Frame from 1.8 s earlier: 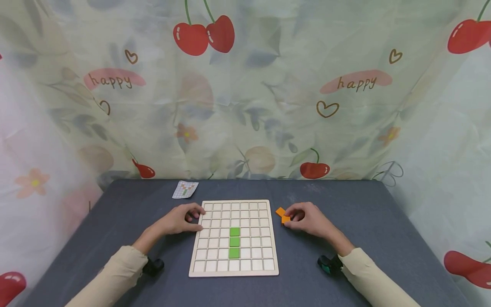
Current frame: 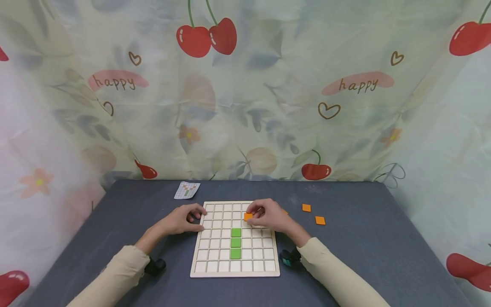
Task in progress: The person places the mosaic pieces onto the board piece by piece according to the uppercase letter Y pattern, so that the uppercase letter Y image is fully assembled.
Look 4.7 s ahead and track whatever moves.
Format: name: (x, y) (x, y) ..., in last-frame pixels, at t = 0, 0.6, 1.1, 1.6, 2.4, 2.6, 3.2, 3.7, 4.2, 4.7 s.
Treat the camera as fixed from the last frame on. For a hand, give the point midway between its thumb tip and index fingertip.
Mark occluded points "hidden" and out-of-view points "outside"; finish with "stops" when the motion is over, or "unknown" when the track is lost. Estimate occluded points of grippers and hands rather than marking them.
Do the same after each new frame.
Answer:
orange square tile: (248, 217) (236, 216) (226, 215) (220, 214) stops
right hand: (247, 216) (235, 216) (226, 214) (219, 213) (217, 212) (217, 212) (217, 212) (229, 207) (254, 206) (274, 208)

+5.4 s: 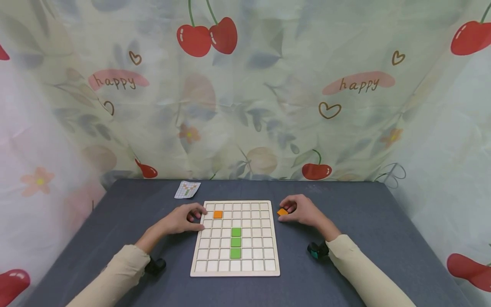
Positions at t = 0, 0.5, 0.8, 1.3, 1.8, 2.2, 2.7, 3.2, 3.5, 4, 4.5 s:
orange square tile: (282, 212) (282, 212) (282, 212) (281, 212) (278, 208) (273, 212) (264, 213) (250, 214) (241, 216) (231, 220) (227, 222)
right hand: (279, 210) (279, 211) (279, 211) (277, 211) (275, 208) (270, 211) (262, 212) (248, 214) (239, 215) (229, 218) (226, 220)

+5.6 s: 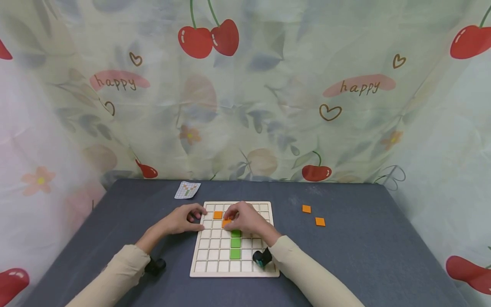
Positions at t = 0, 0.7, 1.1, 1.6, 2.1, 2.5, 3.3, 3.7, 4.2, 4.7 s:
orange square tile: (320, 222) (320, 222) (320, 222) (320, 222) (320, 222) (320, 222) (320, 221) (319, 221) (319, 221) (307, 220)
right hand: (225, 222) (244, 217) (261, 218) (283, 218) (300, 216) (313, 214) (317, 219) (317, 219) (316, 219) (305, 219)

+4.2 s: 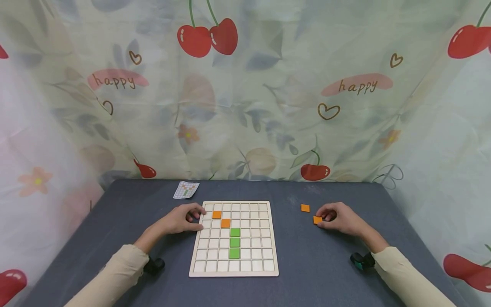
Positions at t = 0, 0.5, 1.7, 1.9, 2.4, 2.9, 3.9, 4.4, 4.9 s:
orange square tile: (318, 220) (306, 219) (269, 222) (264, 222) (257, 222) (250, 220) (245, 222) stops
right hand: (315, 218) (304, 218) (267, 220) (263, 221) (255, 221) (248, 219) stops

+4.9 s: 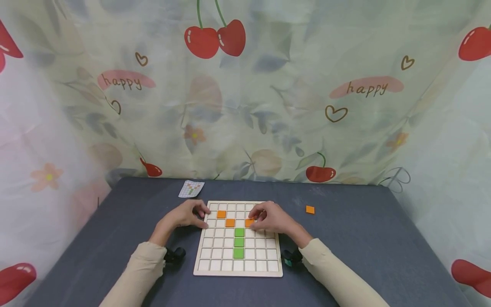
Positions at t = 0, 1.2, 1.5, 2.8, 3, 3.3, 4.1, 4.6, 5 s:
orange square tile: (310, 210) hidden hidden (310, 210) (310, 210) (310, 210) (313, 209) (311, 217) (300, 218)
right hand: (250, 220) (288, 212) (298, 210) (306, 208) (306, 209) (307, 209) (309, 208) (307, 217) (296, 218)

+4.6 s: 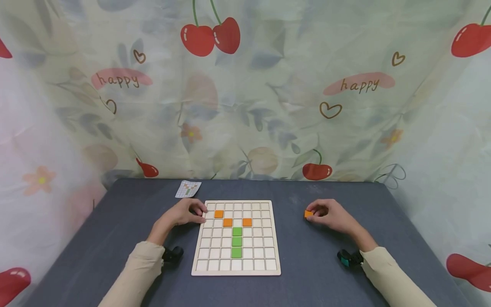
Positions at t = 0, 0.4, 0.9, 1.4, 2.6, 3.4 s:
orange square tile: (308, 214) (297, 215) (279, 213) (268, 211) (256, 212) hidden
right hand: (305, 214) (294, 215) (277, 213) (265, 211) (254, 210) unknown

